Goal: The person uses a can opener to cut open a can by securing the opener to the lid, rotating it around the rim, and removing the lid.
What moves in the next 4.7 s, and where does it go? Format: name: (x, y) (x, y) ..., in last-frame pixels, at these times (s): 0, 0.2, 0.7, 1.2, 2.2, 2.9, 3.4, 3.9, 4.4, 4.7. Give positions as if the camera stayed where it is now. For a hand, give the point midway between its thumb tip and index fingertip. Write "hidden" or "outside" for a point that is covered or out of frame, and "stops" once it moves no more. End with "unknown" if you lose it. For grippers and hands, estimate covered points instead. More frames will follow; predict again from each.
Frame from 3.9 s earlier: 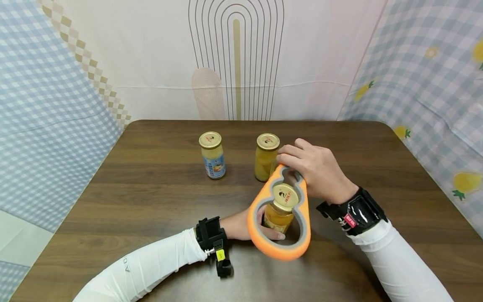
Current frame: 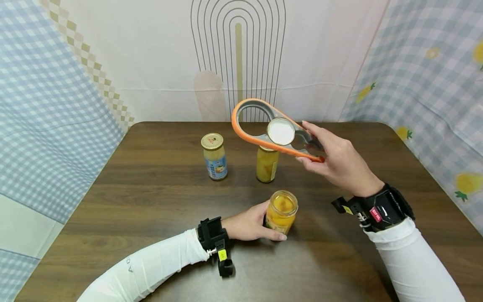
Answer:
orange and gray jar opener: (275, 132) (274, 132) (275, 140) (276, 140) (281, 139) (284, 137) (286, 137) (285, 137) (283, 139) (282, 139)
glass jar of orange peach slices: (281, 214) (281, 214) (283, 213) (285, 209) (291, 198) (298, 192) (303, 186) (308, 179) stops
right hand: (304, 142) (304, 142) (305, 145) (305, 146) (308, 146) (313, 145) (314, 145) (313, 146) (312, 149) (312, 150)

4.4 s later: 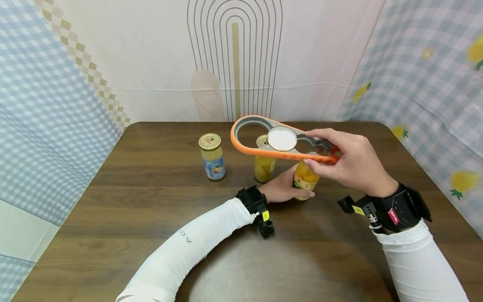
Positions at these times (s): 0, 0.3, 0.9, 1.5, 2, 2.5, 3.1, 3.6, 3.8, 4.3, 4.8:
orange and gray jar opener: (280, 139) (279, 139) (280, 141) (278, 142) (277, 144) (276, 147) (268, 161) (273, 168) (273, 180) (283, 189) (291, 196)
glass jar of orange peach slices: (306, 178) (306, 176) (310, 170) (314, 166) stops
gold jar lid with white underside: (282, 138) (282, 139) (281, 139) (280, 141) (277, 143) (277, 145) (269, 159) (276, 167) (275, 178) (285, 187) (295, 195)
left hand: (315, 179) (318, 178) (322, 173) (327, 172) (329, 172) (309, 168) (283, 194) (268, 193) (264, 193) (264, 191) (258, 180)
right hand: (309, 150) (309, 150) (309, 151) (308, 151) (306, 153) (306, 156) (295, 168) (308, 179) (304, 190) (310, 205) (315, 213)

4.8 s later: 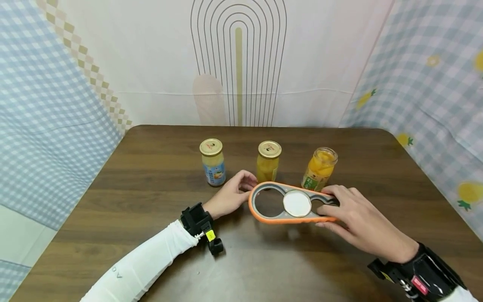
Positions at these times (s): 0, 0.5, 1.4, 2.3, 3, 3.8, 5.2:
orange and gray jar opener: (293, 205) (301, 210) (307, 217) (311, 216) (312, 218) (312, 221) (308, 199)
gold jar lid with white underside: (297, 203) (307, 208) (308, 216) (311, 215) (312, 216) (309, 227) (309, 227)
left hand: (259, 186) (263, 172) (273, 167) (274, 168) (273, 168) (273, 168) (272, 172)
right hand: (317, 222) (326, 229) (330, 234) (332, 236) (333, 240) (334, 242) (336, 201)

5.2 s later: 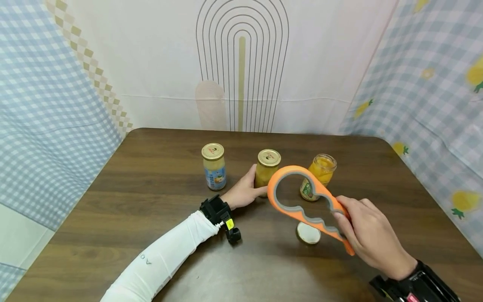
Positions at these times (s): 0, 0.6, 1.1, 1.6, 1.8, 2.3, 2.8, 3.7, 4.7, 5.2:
orange and gray jar opener: (308, 204) (302, 195) (305, 199) (299, 197) (293, 195) (281, 189) (273, 185) (257, 179) stops
gold-lidded jar of dark yellow fruit: (266, 172) (264, 174) (264, 175) (264, 177) (264, 177) (263, 180) (260, 185) (258, 192) (258, 197) (259, 197)
left hand: (272, 177) (270, 180) (270, 180) (270, 183) (270, 184) (274, 184) (271, 190) (267, 198) (268, 203) (269, 203)
right hand: (335, 206) (327, 200) (323, 208) (325, 205) (321, 203) (309, 194) (303, 188) (287, 182) (274, 187) (273, 187)

